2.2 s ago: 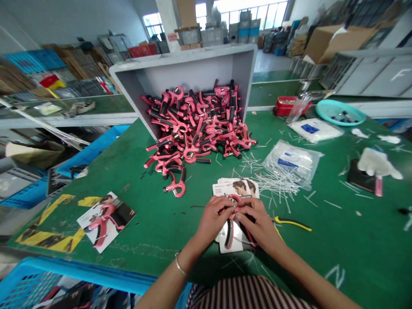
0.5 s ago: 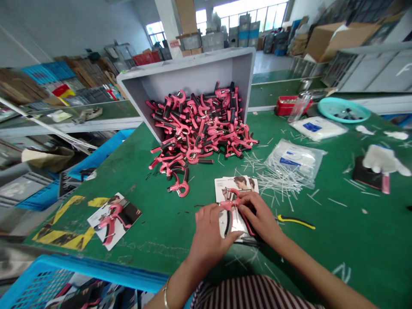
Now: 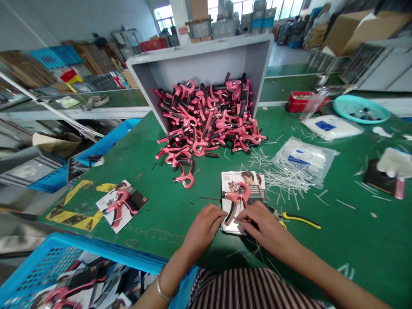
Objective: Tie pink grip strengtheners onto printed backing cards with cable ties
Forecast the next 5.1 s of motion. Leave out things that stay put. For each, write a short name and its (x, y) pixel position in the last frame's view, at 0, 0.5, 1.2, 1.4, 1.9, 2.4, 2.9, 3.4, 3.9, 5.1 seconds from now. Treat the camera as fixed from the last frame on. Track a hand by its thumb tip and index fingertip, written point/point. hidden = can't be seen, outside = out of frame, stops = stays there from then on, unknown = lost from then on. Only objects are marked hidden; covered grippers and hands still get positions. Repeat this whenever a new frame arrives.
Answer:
pink and black grip strengthener: (238, 197) (238, 197) (238, 198) (239, 197) (239, 197) (241, 198) (242, 197) (239, 193) (230, 196) (230, 195)
printed backing card: (243, 203) (242, 203) (243, 204) (243, 203) (243, 202) (244, 203) (245, 201) (242, 201) (228, 205) (228, 201)
yellow-handled cutting pliers: (286, 218) (286, 218) (286, 218) (286, 218) (286, 218) (286, 218) (286, 218) (286, 218) (306, 217) (253, 208)
white cable tie: (230, 218) (233, 216) (237, 215) (238, 216) (237, 216) (237, 216) (242, 217) (236, 221) (230, 226) (230, 223)
left hand: (225, 218)/(231, 217) (230, 216)/(232, 217) (235, 217)/(235, 217) (235, 217)/(235, 218) (235, 217)/(237, 219) (238, 216)/(240, 222) (243, 225)/(242, 219) (222, 212)/(223, 210) (223, 206)/(223, 200) (223, 200)/(220, 195)
right hand: (240, 221)/(237, 224) (237, 214)/(236, 216) (243, 216)/(242, 220) (242, 215)/(243, 221) (241, 217)/(240, 221) (240, 217)/(240, 220) (242, 217)/(244, 218) (260, 216)/(258, 214) (310, 214)/(294, 211) (254, 218)/(246, 213)

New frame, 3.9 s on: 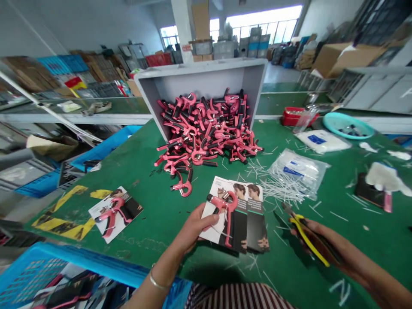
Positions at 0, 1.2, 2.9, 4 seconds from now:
pink and black grip strengthener: (227, 205) (227, 203) (102, 208) (102, 208)
printed backing card: (225, 214) (225, 210) (107, 209) (107, 209)
yellow-handled cutting pliers: (300, 227) (249, 218) (279, 226) (279, 226)
left hand: (220, 215)/(220, 209) (220, 208)/(217, 203) (186, 198)/(188, 193) (244, 192)/(246, 197)
right hand: (304, 224)/(289, 221) (250, 228)/(243, 223) (284, 201)/(280, 200) (250, 185)/(248, 188)

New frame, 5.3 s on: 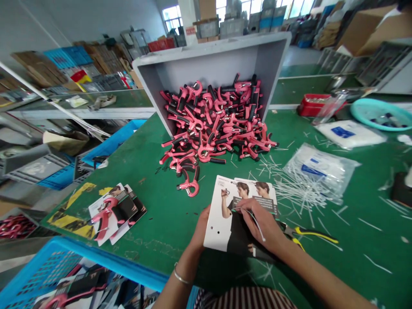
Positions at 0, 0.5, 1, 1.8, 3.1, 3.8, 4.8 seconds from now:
printed backing card: (232, 215) (236, 223) (239, 221) (237, 223) (230, 222) (232, 220) (254, 219)
white cable tie: (256, 224) (246, 211) (245, 211) (243, 214) (235, 219) (241, 216) hidden
left hand: (225, 213)/(225, 210) (226, 234)/(230, 221) (226, 239)/(239, 227) (228, 228)/(233, 225) (220, 225)/(223, 224) (227, 220)/(221, 207) (238, 222)/(235, 211)
right hand: (243, 212)/(239, 211) (245, 211)/(242, 212) (245, 212)/(242, 212) (242, 215)/(237, 215) (237, 222)/(229, 220) (276, 206)/(271, 203) (303, 166)/(296, 171)

